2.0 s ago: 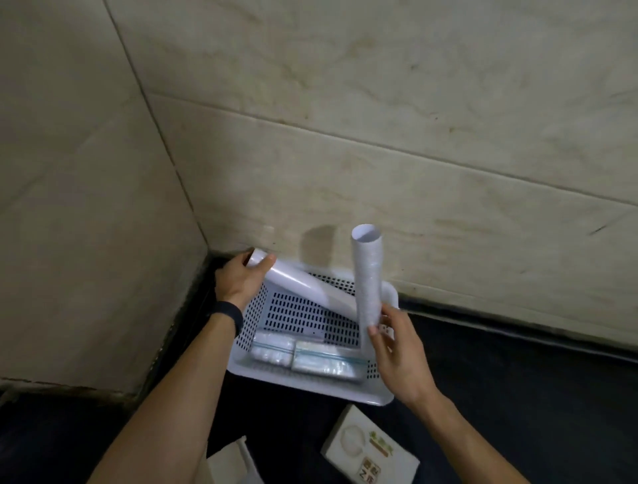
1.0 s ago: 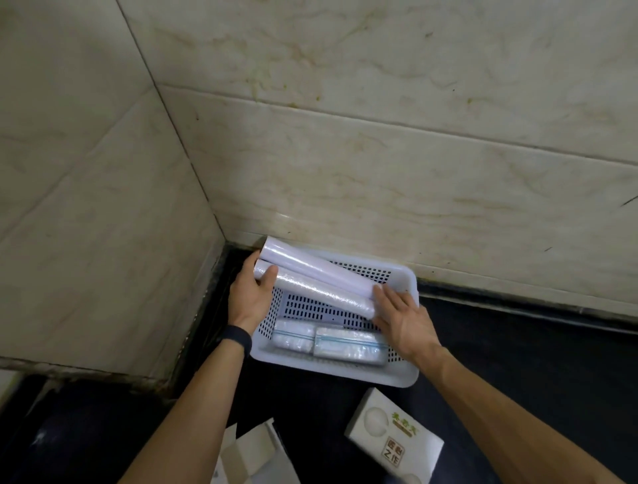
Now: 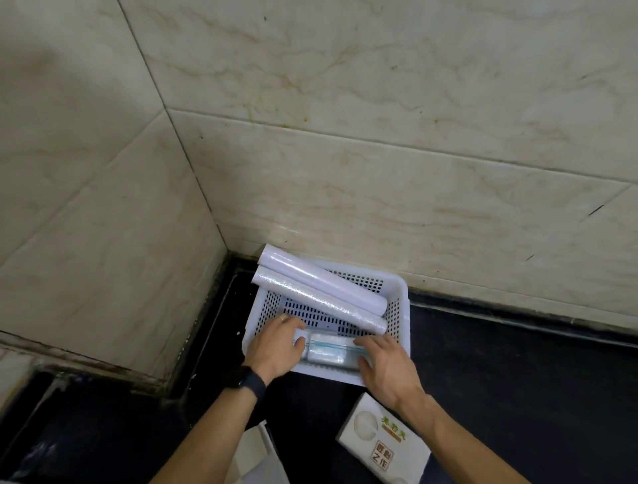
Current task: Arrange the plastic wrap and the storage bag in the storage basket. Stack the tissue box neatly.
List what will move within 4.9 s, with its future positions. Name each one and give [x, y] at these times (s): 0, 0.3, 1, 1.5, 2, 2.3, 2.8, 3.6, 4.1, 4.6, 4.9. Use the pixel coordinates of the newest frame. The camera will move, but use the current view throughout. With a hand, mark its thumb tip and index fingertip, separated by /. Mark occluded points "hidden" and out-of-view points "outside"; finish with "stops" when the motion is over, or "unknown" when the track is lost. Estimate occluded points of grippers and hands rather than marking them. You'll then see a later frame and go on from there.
folded clear zip storage bags: [300, 340] [302, 344] [247, 317] [308, 338] [316, 349] [317, 347] [303, 340] stops
folded clear zip storage bags: [337, 350] [338, 351] [301, 345] hidden hidden hidden hidden hidden hidden hidden hidden
white rectangular tissue box: [384, 441] [384, 441] [384, 441] [384, 441] [384, 441] [384, 441] [378, 440] outside [71, 415] [54, 409] [86, 415]
left hand: [300, 334]/[305, 321] [283, 335]/[295, 324] [222, 328]/[234, 319] [284, 328]/[302, 330] [315, 348]/[316, 329] [314, 339]/[316, 314] outside/[324, 435] outside outside outside outside
right hand: [361, 359]/[354, 338] [366, 354]/[359, 338] [320, 347]/[318, 336] [370, 360]/[370, 338] [394, 358]/[416, 329] [393, 356]/[415, 328] outside/[395, 424] outside/[181, 480] [50, 470]/[63, 402] [44, 468]/[48, 400] outside/[122, 436]

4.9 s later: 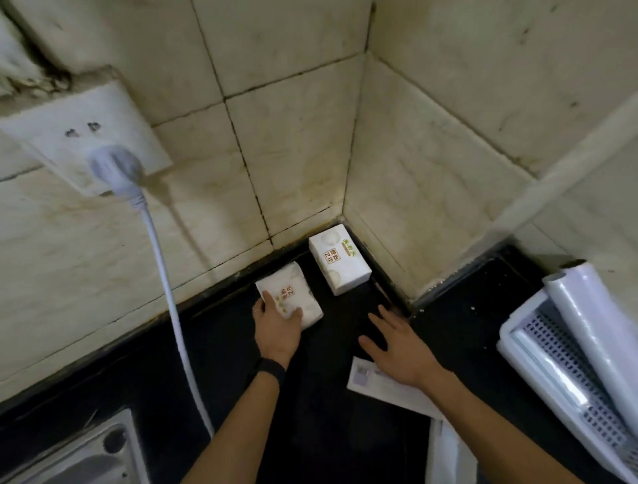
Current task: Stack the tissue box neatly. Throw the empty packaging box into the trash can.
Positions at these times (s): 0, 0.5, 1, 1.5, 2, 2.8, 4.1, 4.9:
crumpled white tissue pack: [289, 295] [338, 249] [340, 246] [339, 252] [339, 252] [339, 252] hidden hidden
small lilac packaging box: [394, 388] [394, 388] [394, 388] [395, 389] [394, 399] [495, 468] hidden hidden
long printed plastic wrap carton: [451, 455] [451, 455] [451, 455] [451, 455] outside outside hidden hidden
left hand: [297, 306]/[262, 290] [355, 266]/[311, 250] [351, 262]/[318, 245] [391, 378]/[387, 321] [402, 436]/[396, 395] outside unknown
right hand: [363, 337]/[371, 311] [364, 345]/[376, 334] [368, 350]/[378, 333] [463, 389]/[486, 359] outside outside unknown

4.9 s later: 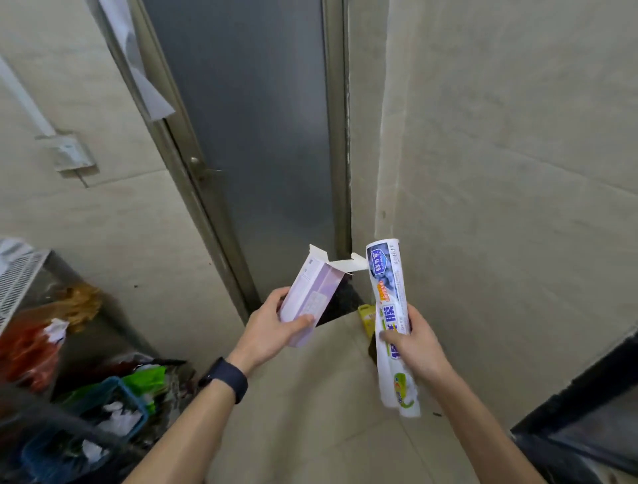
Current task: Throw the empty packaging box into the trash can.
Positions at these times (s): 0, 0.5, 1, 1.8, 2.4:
small lilac packaging box: [311, 296] [365, 270] [377, 280] [381, 326] [389, 349]
long printed plastic wrap carton: [393, 327] [435, 291] [435, 294] [421, 333] [414, 358]
left hand: [314, 316]/[297, 291] [368, 269]/[357, 256] [376, 270]/[369, 267] [387, 314]/[378, 315] [395, 340]/[384, 338]
right hand: [385, 335]/[386, 308] [423, 281]/[432, 271] [426, 289]/[431, 277] [416, 328]/[421, 320] [412, 353]/[413, 343]

